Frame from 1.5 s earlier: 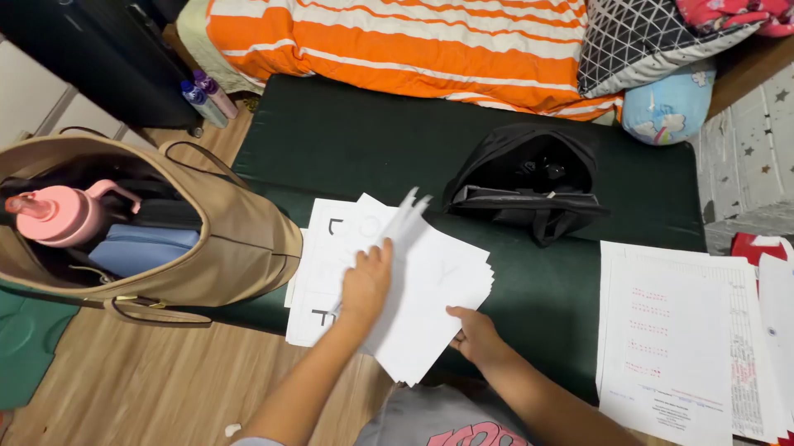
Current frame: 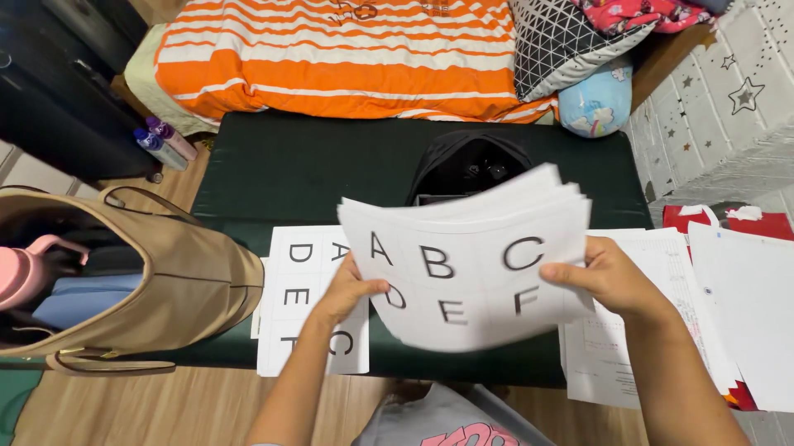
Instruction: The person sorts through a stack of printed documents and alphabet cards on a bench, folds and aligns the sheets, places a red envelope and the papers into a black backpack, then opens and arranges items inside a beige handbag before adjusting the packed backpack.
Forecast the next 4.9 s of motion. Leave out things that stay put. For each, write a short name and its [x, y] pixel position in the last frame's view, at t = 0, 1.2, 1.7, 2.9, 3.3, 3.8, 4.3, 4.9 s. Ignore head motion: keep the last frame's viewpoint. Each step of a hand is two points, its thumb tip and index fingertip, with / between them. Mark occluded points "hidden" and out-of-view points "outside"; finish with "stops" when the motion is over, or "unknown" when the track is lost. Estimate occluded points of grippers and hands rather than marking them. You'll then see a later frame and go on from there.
thick stack of alphabet sheets: [465, 264] [474, 284] [477, 276] [494, 312] [494, 312] [464, 309] [490, 269] [488, 288]
thin stack of alphabet sheets: [308, 297] [308, 297] [308, 297] [379, 288] [469, 315] [463, 316] [478, 271] [477, 290]
left hand: [389, 286]/[378, 252] [392, 285]/[387, 271] [394, 280]/[387, 268] [434, 290]/[425, 277] [384, 304]/[370, 296] [403, 295]/[387, 297] [390, 273]/[384, 266] [391, 293]/[385, 282]
right hand: [546, 270]/[537, 258] [535, 300]/[537, 273] [533, 291]/[534, 277] [420, 334]/[436, 297] [534, 320]/[546, 308] [525, 307]/[537, 310] [550, 296]/[558, 281] [528, 309]/[529, 297]

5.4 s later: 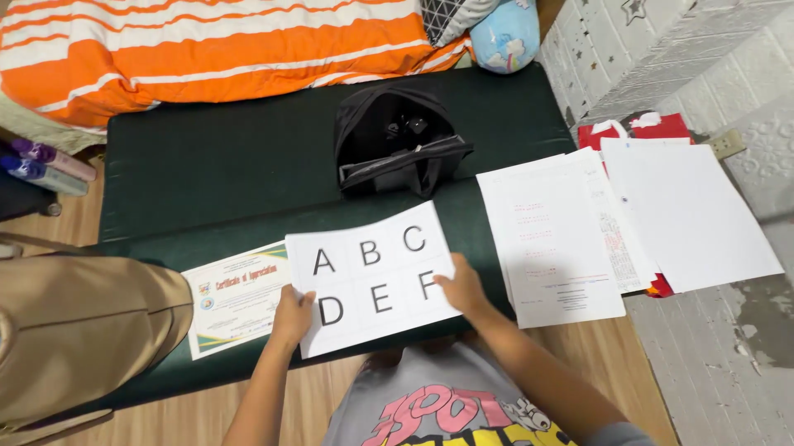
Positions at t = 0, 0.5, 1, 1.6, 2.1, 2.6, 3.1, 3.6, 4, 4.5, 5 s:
thick stack of alphabet sheets: [372, 278] [384, 276] [471, 261] [471, 261] [471, 261] [471, 261] [471, 261] [471, 261] [471, 261] [471, 261] hidden
thin stack of alphabet sheets: [372, 278] [383, 276] [471, 261] [471, 261] [471, 261] [471, 261] [471, 261] [471, 261] [471, 261] [471, 261] hidden
small paper with red writing: [546, 230] [546, 230] [562, 231] [592, 268] [509, 253] [660, 207] [660, 207] [660, 207] [660, 207] hidden hidden
printed checklist form with signatures: [568, 300] [568, 300] [568, 300] [568, 300] [556, 257] [556, 256] [629, 249] [529, 216] [535, 228] [453, 218] [368, 286]
stapled list sheets with red and black entries: [614, 235] [614, 235] [614, 235] [614, 235] [614, 235] [614, 235] [614, 235] [614, 235] [614, 235] [614, 235] [561, 240]
left hand: [311, 290]/[298, 290] [311, 295]/[290, 291] [518, 258]/[504, 257] [500, 286]/[482, 284] [392, 292]/[373, 289] [402, 294]/[375, 282] [570, 227]/[572, 211] [479, 226]/[474, 229] [477, 245]/[465, 244] [406, 257]/[403, 255] [370, 333]/[376, 333]
right hand: [438, 273]/[448, 256] [515, 265]/[556, 249] [581, 249]/[584, 255] [564, 270]/[560, 268] [580, 268]/[599, 254] [579, 268]/[598, 257] [625, 242]/[623, 232] [580, 222]/[566, 214] [575, 228]/[567, 224] [582, 222]/[576, 218] [599, 252]/[628, 233]

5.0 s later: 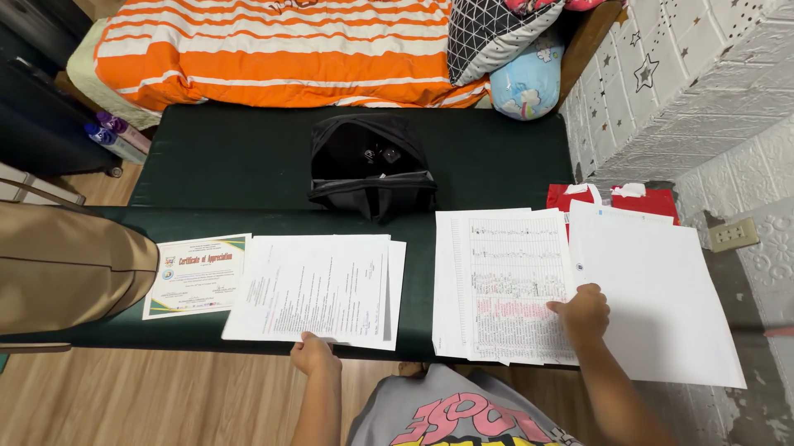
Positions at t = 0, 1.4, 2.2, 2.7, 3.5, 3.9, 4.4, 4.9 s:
printed checklist form with signatures: [310, 289] [295, 293] [295, 293] [295, 293] [295, 293] [295, 293] hidden hidden
stapled list sheets with red and black entries: [515, 285] [450, 296] [420, 273] [418, 265] [422, 271] [362, 236] [327, 287] [323, 295]
left hand: [304, 333]/[312, 335] [371, 278]/[380, 261] [392, 370]/[383, 338] [386, 358]/[391, 332] [373, 326]/[372, 323] [309, 334]/[284, 340] [345, 349]/[334, 348] [338, 350]/[337, 349]
right hand: [550, 306]/[585, 293] [520, 305]/[504, 253] [447, 211]/[448, 203] [451, 185]/[452, 186] [448, 267]/[448, 246] [424, 253]/[413, 237] [337, 350]/[318, 325] [389, 268]/[396, 250]

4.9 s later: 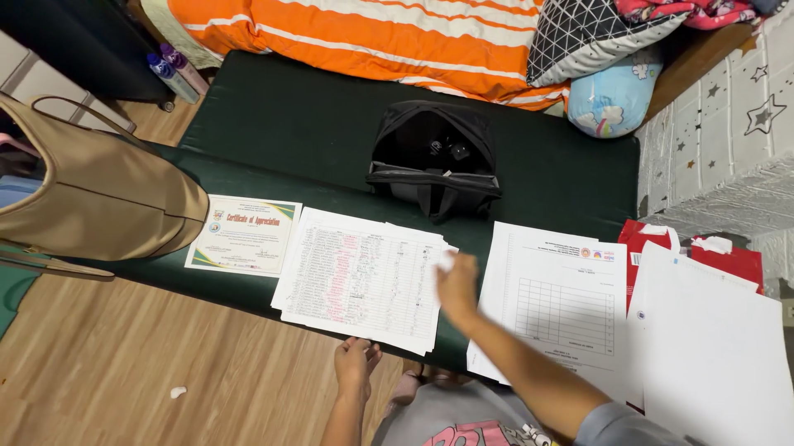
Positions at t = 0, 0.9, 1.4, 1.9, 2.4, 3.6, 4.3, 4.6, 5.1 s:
stapled list sheets with red and black entries: [362, 278] [298, 305] [358, 272] [360, 268] [370, 266] stops
bunch of blank table forms: [564, 312] [564, 312] [564, 312] [564, 312] [568, 310] [539, 301] [600, 298] [562, 293] [557, 279]
left hand: [367, 336]/[366, 335] [303, 363]/[297, 356] [361, 328]/[348, 322] [362, 317]/[355, 324] [488, 318]/[488, 300] [475, 286]/[478, 283] [513, 297]/[495, 276] [487, 296]/[484, 290] [466, 292]/[463, 291]
right hand: [437, 268]/[448, 250] [452, 275]/[452, 274] [433, 288]/[419, 303] [422, 298]/[434, 295] [600, 328]/[636, 320] [578, 315]/[586, 308] [649, 317]/[653, 312] [601, 314]/[608, 304] [640, 297]/[643, 302]

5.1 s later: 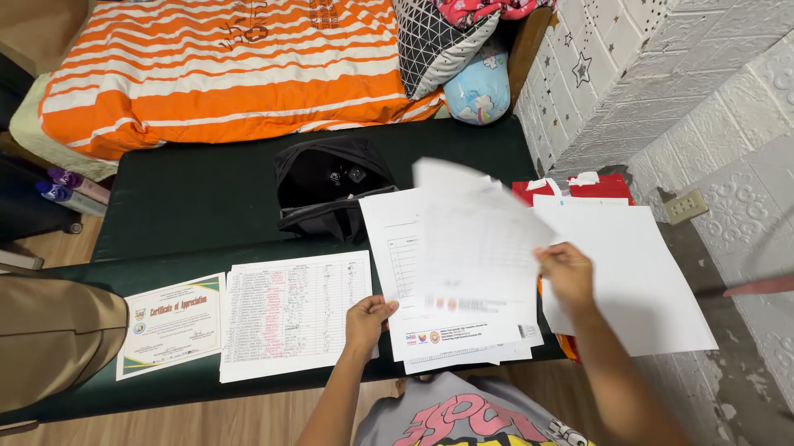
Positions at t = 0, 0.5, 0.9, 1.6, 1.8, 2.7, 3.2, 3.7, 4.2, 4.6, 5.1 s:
bunch of blank table forms: [459, 263] [474, 260] [462, 274] [490, 259] [477, 285] [472, 242] [447, 245] [275, 315] [293, 315] stops
stapled grade sheets with blue header: [447, 363] [447, 363] [447, 363] [447, 363] [447, 363] [447, 363] [447, 363] [447, 363] [406, 326] [414, 368] [425, 307]
left hand: [395, 303]/[393, 303] [393, 305]/[388, 303] [397, 306]/[391, 307] [390, 296]/[384, 294] [378, 265]/[382, 256] [392, 277]/[394, 263] [385, 282]/[386, 283] [281, 362]/[281, 356] [290, 350]/[257, 381] [381, 295]/[337, 256] [374, 323]/[377, 316]
right hand: [539, 252]/[543, 255] [550, 256]/[538, 255] [519, 266]/[525, 250] [544, 256]/[541, 245] [548, 244]/[541, 233] [498, 249]/[497, 236] [474, 267]/[480, 250] [473, 304]/[494, 295] [475, 301]/[490, 295] [504, 269]/[504, 261] [455, 353]/[449, 331]

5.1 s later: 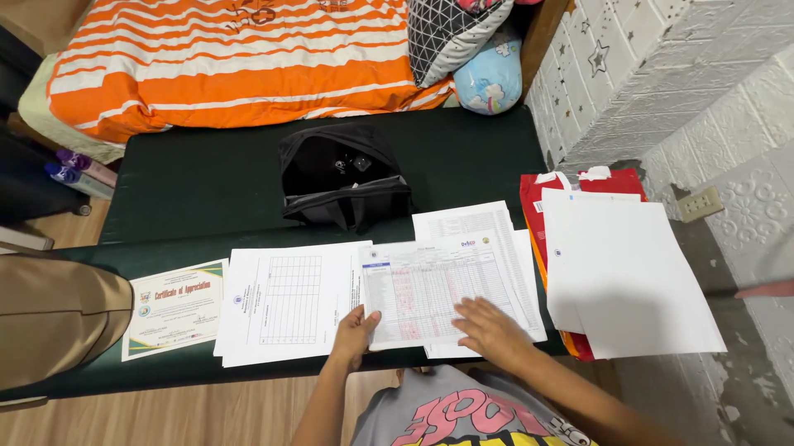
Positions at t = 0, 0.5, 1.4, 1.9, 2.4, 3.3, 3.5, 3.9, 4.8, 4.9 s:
stapled grade sheets with blue header: [434, 292] [427, 290] [410, 298] [408, 311] [400, 341] [408, 326] [411, 325] [407, 331] [411, 338] [381, 372]
left hand: [380, 310]/[382, 304] [389, 351]/[377, 328] [378, 353]/[382, 346] [383, 345]/[377, 344] [393, 329]/[365, 304] [377, 350]/[384, 345] [378, 350]/[382, 347] [383, 347]/[382, 345] [390, 333]/[381, 304] [389, 345]/[380, 304]
right hand: [461, 343]/[455, 320] [470, 337]/[465, 329] [476, 210]/[472, 211] [479, 236]/[454, 243] [454, 246]/[454, 241] [465, 211]/[469, 210] [467, 211]/[467, 212] [458, 234]/[447, 232] [459, 296]/[460, 292] [465, 258]/[465, 253]

